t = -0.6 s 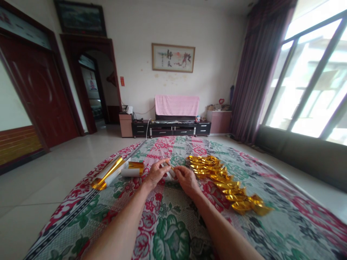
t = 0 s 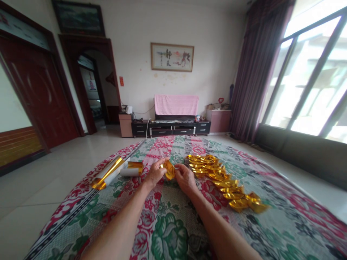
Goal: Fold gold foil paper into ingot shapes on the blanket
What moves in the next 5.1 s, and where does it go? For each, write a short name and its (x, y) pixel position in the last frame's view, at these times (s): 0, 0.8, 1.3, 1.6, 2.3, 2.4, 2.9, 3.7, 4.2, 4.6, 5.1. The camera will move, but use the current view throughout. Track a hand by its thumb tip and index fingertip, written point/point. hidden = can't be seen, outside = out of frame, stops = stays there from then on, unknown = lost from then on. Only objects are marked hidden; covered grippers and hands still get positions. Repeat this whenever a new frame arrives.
gold foil paper sheet with white back: (169, 170) (169, 170) (172, 174) (171, 177) (171, 168) (174, 166) (175, 165) (171, 168) (172, 166) (172, 165) (173, 169)
left hand: (165, 171)/(168, 158) (166, 170)/(169, 158) (169, 171)/(173, 159) (169, 173)/(172, 159) (164, 162)/(164, 157) (162, 163)/(163, 158) (170, 169)/(173, 163) (168, 168)/(170, 164) (168, 167)/(170, 166) (168, 166)/(170, 164) (169, 170)/(171, 169)
right hand: (177, 170)/(174, 167) (178, 170)/(175, 167) (176, 168)/(175, 164) (177, 169)/(175, 168) (179, 170)/(175, 164) (180, 168)/(177, 163) (180, 167)/(177, 163) (176, 169)/(175, 167) (176, 168)/(174, 168) (176, 167)/(174, 166) (177, 166)/(178, 161)

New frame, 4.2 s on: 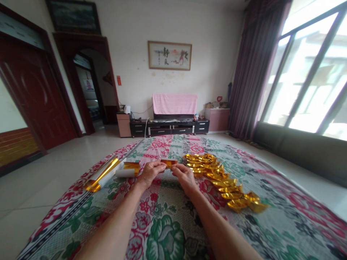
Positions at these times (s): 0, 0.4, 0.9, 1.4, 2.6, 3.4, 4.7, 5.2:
gold foil paper sheet with white back: (169, 166) (169, 165) (170, 169) (171, 168) (170, 171) (171, 171) (170, 173) (171, 175)
left hand: (165, 167)/(167, 166) (165, 166)/(167, 164) (166, 170)/(168, 169) (168, 167)/(165, 155) (166, 165)/(171, 166) (169, 167)/(173, 168) (171, 167)/(173, 166) (173, 168)/(175, 167)
right hand: (173, 167)/(171, 167) (173, 167)/(171, 166) (174, 166)/(175, 161) (175, 167)/(175, 162) (174, 168)/(171, 167) stops

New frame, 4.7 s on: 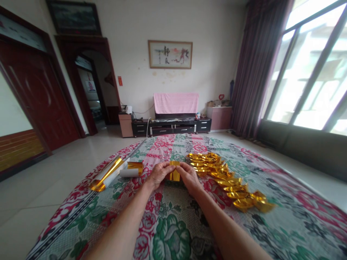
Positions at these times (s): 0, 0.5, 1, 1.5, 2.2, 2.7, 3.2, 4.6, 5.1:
left hand: (175, 166)/(176, 165) (177, 167)/(179, 166) (177, 171)/(178, 172) (176, 173)/(176, 176) stops

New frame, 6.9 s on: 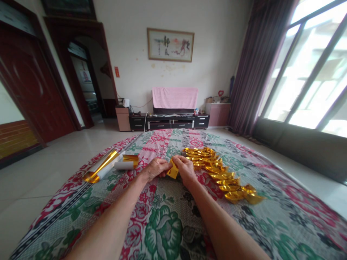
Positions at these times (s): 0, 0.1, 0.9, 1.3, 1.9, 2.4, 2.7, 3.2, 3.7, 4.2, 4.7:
gold foil paper sheet with white back: (172, 169) (173, 169) (174, 167) (174, 166) (171, 169) (171, 171) (174, 165) (174, 163) (169, 159) (171, 158) (173, 157)
left hand: (173, 165)/(168, 171) (173, 164)/(168, 171) (174, 166)/(171, 172) (171, 171)/(174, 171) (171, 160)/(169, 166) (172, 163)/(168, 168) (173, 165)/(170, 170) (167, 159)/(168, 159) (167, 157)/(168, 155) (169, 157)/(170, 154) (171, 159)/(172, 156)
right hand: (174, 157)/(173, 162) (174, 157)/(173, 161) (176, 155)/(175, 158) (176, 154)/(176, 158) (172, 156)/(171, 159) (172, 157)/(171, 160) (176, 153)/(175, 155) (178, 152)/(176, 153) (176, 157)/(171, 152) (172, 158)/(169, 157) (171, 159)/(171, 159)

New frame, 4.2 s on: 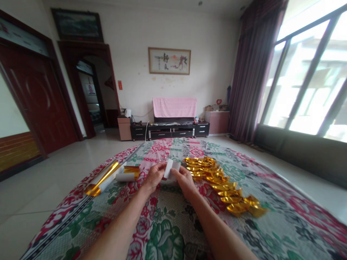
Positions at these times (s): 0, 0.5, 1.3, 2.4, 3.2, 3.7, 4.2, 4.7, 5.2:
gold foil paper sheet with white back: (171, 169) (173, 168) (167, 173) (168, 175) (169, 175) (167, 177) (167, 180) stops
left hand: (169, 168)/(171, 165) (171, 170)/(173, 167) (167, 168)/(166, 168) (169, 170)/(169, 168) (170, 166)/(171, 168) (169, 168)/(166, 170) (168, 175)/(169, 169) (167, 175)/(168, 171) (166, 176)/(169, 176)
right hand: (173, 169)/(170, 168) (171, 170)/(172, 170) (172, 170)/(171, 169) (170, 170)/(170, 172) (171, 169)/(171, 173) (169, 172)/(171, 168) (172, 178)/(169, 177) (170, 181)/(168, 182) (169, 181)/(166, 181)

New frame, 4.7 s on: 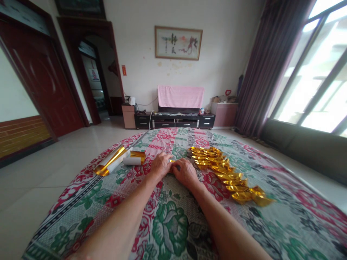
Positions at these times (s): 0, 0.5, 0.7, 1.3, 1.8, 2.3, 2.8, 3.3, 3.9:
left hand: (172, 162)/(173, 158) (171, 163)/(174, 163) (171, 164)/(174, 163) (171, 164)/(174, 163) (170, 168)/(173, 163) (171, 168)/(172, 164) (164, 163)/(164, 161) (163, 161)/(164, 163) (163, 160)/(165, 156)

